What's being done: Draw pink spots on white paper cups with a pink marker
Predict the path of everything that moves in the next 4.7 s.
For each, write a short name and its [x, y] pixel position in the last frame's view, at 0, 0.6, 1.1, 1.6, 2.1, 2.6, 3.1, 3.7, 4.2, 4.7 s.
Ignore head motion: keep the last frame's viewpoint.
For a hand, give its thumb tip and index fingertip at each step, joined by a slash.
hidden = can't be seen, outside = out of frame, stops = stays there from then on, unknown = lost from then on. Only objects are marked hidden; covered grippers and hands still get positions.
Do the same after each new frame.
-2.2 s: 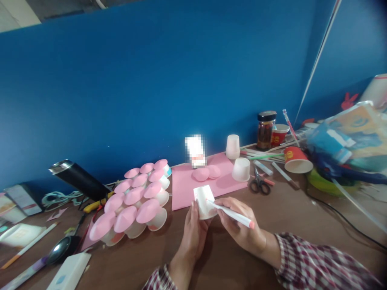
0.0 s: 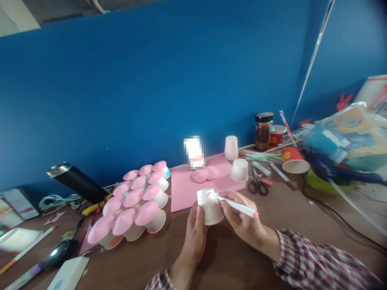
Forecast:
right hand: [224, 201]/[220, 198] [222, 205]/[219, 204] [222, 207]/[218, 207] [223, 201]/[220, 198] [223, 200]/[220, 198] [223, 200]/[220, 198] [223, 201]/[219, 200] [224, 200]/[220, 200] [225, 199]/[221, 197] [223, 205]/[220, 205]

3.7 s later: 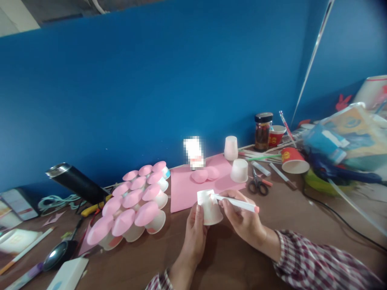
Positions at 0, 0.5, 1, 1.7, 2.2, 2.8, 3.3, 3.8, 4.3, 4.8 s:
white marker with pink end: [236, 203] [237, 202] [235, 209] [232, 211] [233, 207] stops
right hand: [224, 200]/[220, 200] [224, 199]/[221, 197] [223, 206]/[219, 205] stops

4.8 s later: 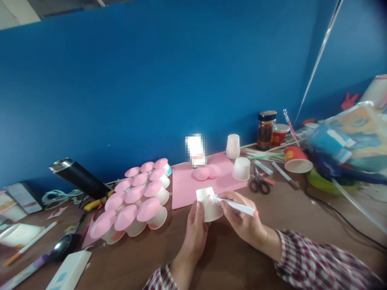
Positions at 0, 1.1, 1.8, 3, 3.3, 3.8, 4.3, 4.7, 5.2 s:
right hand: [223, 203]/[220, 200] [223, 201]/[219, 200] [222, 202]/[219, 202] [223, 204]/[219, 205] [222, 209]/[218, 210] [223, 204]/[219, 205] [222, 206]/[216, 202] stops

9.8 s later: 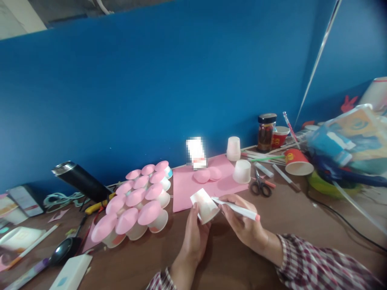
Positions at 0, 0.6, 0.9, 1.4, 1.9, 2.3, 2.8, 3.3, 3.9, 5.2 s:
left hand: [196, 202]/[207, 198] [198, 203]/[207, 201] [197, 203]/[208, 202] [198, 204]/[207, 202] [197, 203]/[208, 202] [197, 204]/[210, 199] [198, 204]/[210, 199] [197, 203]/[209, 200] [199, 203]/[200, 192] [213, 212]/[204, 198]
right hand: [224, 205]/[220, 203] [221, 210]/[217, 211] [220, 210]/[216, 211] [221, 211]/[216, 211] [220, 210]/[215, 211] [222, 208]/[218, 208] [221, 208]/[217, 208] [223, 208]/[219, 209] [224, 205]/[221, 205] [223, 208]/[218, 207]

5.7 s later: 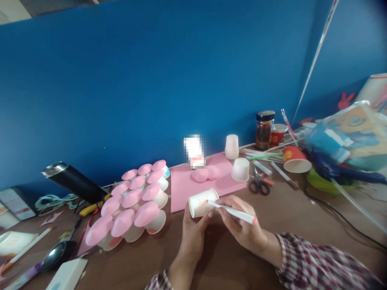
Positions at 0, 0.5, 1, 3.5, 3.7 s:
white paper cup: [203, 203] [203, 203] [203, 203] [165, 177] [209, 155]
white marker with pink end: [232, 211] [234, 209] [232, 213] [217, 213] [211, 226]
left hand: [211, 212]/[202, 197] [211, 211]/[201, 197] [211, 211]/[199, 194] [154, 188]/[142, 170] [203, 157]/[192, 146]
right hand: [222, 208]/[217, 207] [222, 205]/[219, 204] [221, 209]/[216, 211] [213, 214]/[205, 209] [208, 231]/[198, 228]

